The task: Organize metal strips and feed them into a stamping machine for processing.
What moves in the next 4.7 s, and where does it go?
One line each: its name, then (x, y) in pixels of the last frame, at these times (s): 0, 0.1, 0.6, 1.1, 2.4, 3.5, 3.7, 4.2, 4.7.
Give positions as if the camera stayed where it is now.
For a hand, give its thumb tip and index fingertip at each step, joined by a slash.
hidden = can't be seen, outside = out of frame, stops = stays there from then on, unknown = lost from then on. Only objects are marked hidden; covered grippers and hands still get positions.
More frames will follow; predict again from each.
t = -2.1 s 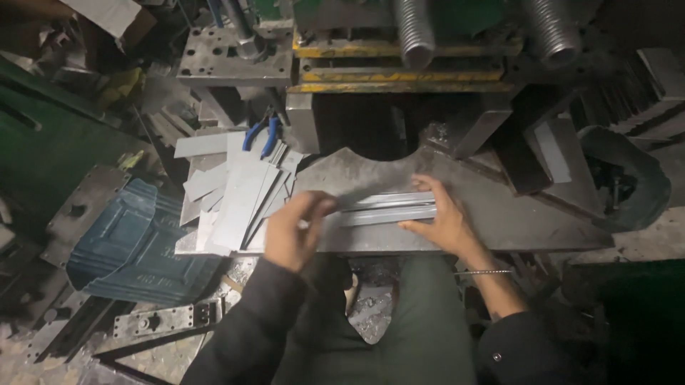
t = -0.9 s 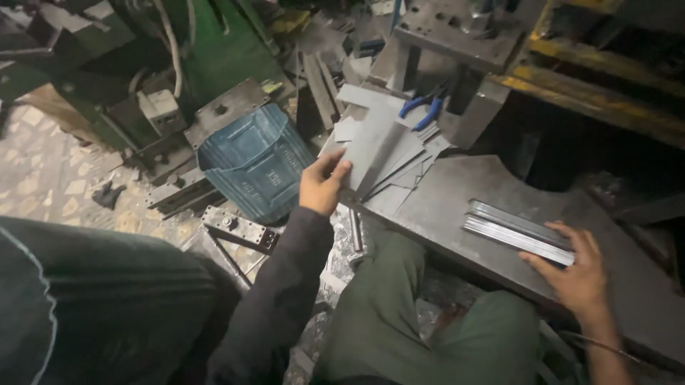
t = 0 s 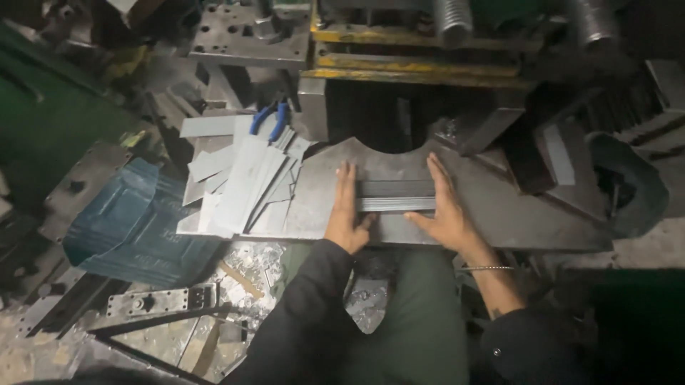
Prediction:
stack of metal strips: (395, 197) (396, 196) (398, 195) (390, 199) (382, 199) (381, 205) (383, 203) stops
left hand: (376, 219)/(354, 165) (374, 219)/(357, 165) (361, 223)/(362, 186) (361, 222)/(359, 187) (368, 221)/(357, 188) (356, 227)/(348, 191) (357, 228)/(349, 193) (358, 226)/(334, 176) (352, 226)/(347, 178)
right hand: (406, 216)/(427, 160) (409, 215)/(430, 157) (414, 218)/(419, 184) (411, 220)/(415, 189) (401, 219)/(396, 189) (399, 222)/(398, 191) (399, 224)/(400, 190) (399, 222)/(418, 168) (406, 224)/(418, 166)

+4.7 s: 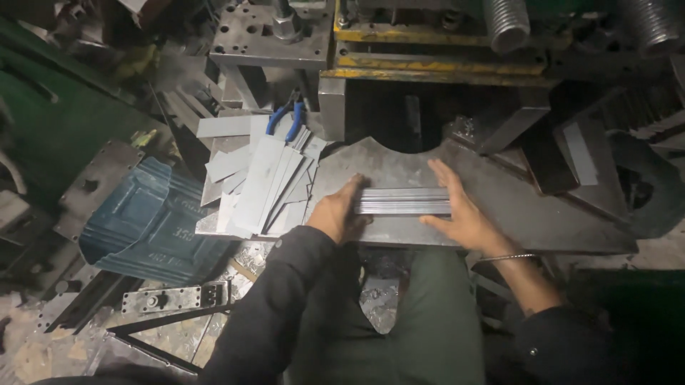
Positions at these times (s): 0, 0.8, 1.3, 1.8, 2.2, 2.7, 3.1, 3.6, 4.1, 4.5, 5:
stack of metal strips: (402, 201) (403, 200) (405, 201) (404, 200) (405, 198) (401, 190) (407, 186) (411, 186) (412, 185) (403, 185) (400, 186)
flat metal strip: hidden hidden hidden hidden hidden hidden hidden hidden (418, 172) (372, 166) (393, 212)
left hand: (367, 225)/(362, 176) (350, 206)/(362, 181) (359, 219)/(363, 178) (359, 211)/(373, 183) (360, 208)/(373, 182) (355, 218)/(368, 177) (389, 197)/(384, 168) (403, 171)/(391, 173) (400, 168)/(398, 150) (361, 174)/(350, 159) (364, 223)/(375, 214)
right hand: (423, 223)/(436, 164) (425, 221)/(422, 180) (434, 220)/(428, 192) (432, 218)/(428, 191) (431, 217)/(429, 190) (430, 211)/(436, 178) (431, 207)/(436, 174) (432, 209)/(438, 170) (434, 208)/(442, 171) (431, 207)/(437, 172) (432, 208)/(437, 175)

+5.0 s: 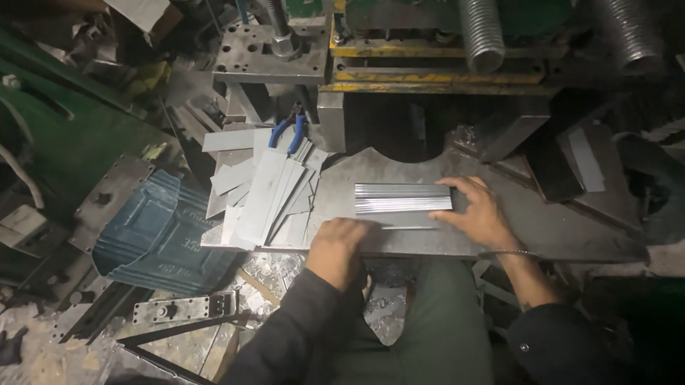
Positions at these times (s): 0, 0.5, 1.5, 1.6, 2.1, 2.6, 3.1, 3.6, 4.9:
flat metal strip: (394, 226) (406, 212) hidden hidden hidden hidden hidden hidden hidden
left hand: (366, 236)/(376, 227) (393, 219)/(391, 220) (375, 223)/(368, 178) (374, 224)/(372, 185) (368, 218)/(367, 181) (377, 221)/(375, 175) (365, 207)/(373, 177) (373, 218)/(371, 187) (399, 220)/(391, 175)
right hand: (435, 220)/(439, 186) (433, 224)/(439, 185) (435, 218)/(443, 174) (433, 220)/(439, 180) (445, 215)/(447, 179) (436, 218)/(439, 182) (434, 217)/(437, 179) (412, 214)/(412, 190) (412, 216)/(407, 181)

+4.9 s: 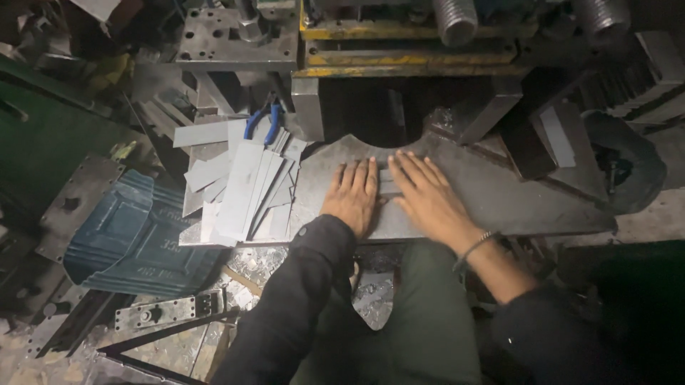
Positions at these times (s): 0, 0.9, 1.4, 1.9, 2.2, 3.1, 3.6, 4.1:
flat metal strip: hidden (375, 198) (356, 208) (328, 213) (340, 224) (351, 214) (222, 295) (217, 319)
left hand: (382, 204)/(371, 159) (338, 207)/(335, 201) (325, 221)/(321, 212) (300, 238)/(297, 235) (315, 243)/(306, 234) (319, 229)/(299, 201) (200, 352)/(199, 338) (224, 331)/(206, 326)
right hand: (395, 199)/(387, 163) (393, 204)/(388, 170) (393, 213)/(388, 173) (394, 202)/(386, 166) (397, 205)/(384, 168) (411, 206)/(387, 170) (412, 206)/(383, 168) (417, 206)/(391, 169)

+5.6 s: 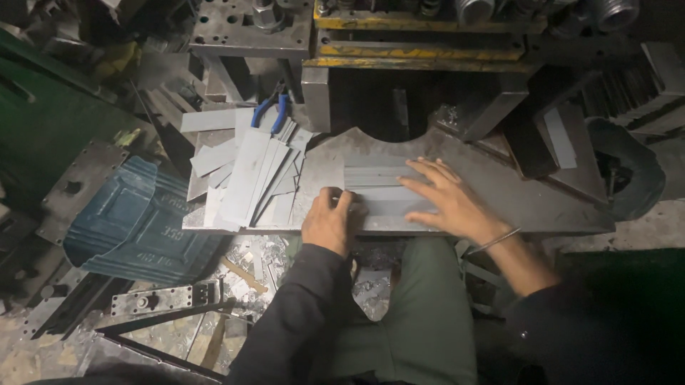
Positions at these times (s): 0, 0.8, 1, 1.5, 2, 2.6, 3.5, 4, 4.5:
stack of metal strips: (386, 182) (399, 183) (400, 191) (394, 166) (394, 159) (400, 161) (399, 169) (405, 172) (404, 175)
flat metal strip: (385, 209) (398, 221) (396, 224) hidden hidden hidden hidden hidden hidden
left hand: (347, 212)/(352, 200) (356, 234)/(383, 164) (360, 238)/(382, 163) (364, 189)/(375, 154) (371, 182)/(369, 133) (369, 185)/(369, 151) (385, 182)/(388, 145) (379, 179)/(390, 149) (385, 185)/(388, 154)
right hand: (406, 219)/(400, 184) (428, 234)/(417, 227) (424, 221)/(414, 216) (399, 180)/(409, 150) (400, 178)/(411, 127) (409, 178)/(410, 147) (408, 190)/(407, 157) (412, 194)/(416, 158) (416, 191)/(414, 160)

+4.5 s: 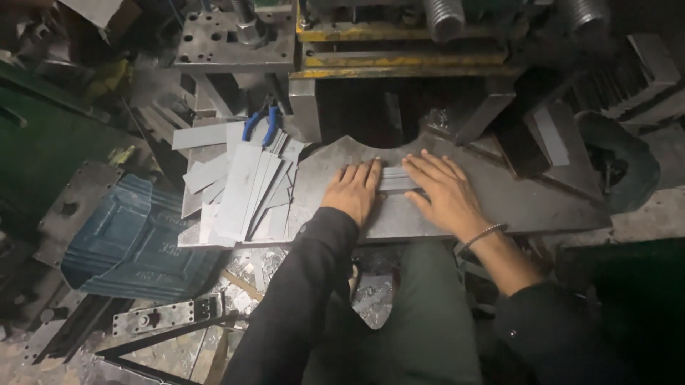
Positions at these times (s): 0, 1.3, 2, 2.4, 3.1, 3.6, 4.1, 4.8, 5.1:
stack of metal strips: (394, 179) (352, 207) (299, 195) (301, 180) (302, 169) (303, 178) (303, 189) stops
small bunch of metal strips: hidden hidden hidden hidden hidden (325, 223) (340, 244) (320, 268) (320, 277)
flat metal strip: hidden hidden hidden hidden hidden hidden (360, 253) (386, 57) (370, 49)
left hand: (376, 190)/(377, 159) (342, 248)/(325, 231) (313, 222)/(282, 251) (318, 197)/(283, 185) (297, 184)/(293, 185) (321, 211)/(326, 212) (347, 252)/(342, 237) (325, 269)/(333, 265) (328, 290)/(331, 275)
right hand: (407, 195)/(403, 163) (382, 190)/(362, 159) (379, 214)/(379, 199) (381, 209)/(381, 202) (384, 208)/(381, 202) (384, 213)/(381, 207) (374, 223)/(361, 229) (421, 73)/(422, 70) (409, 68)/(416, 59)

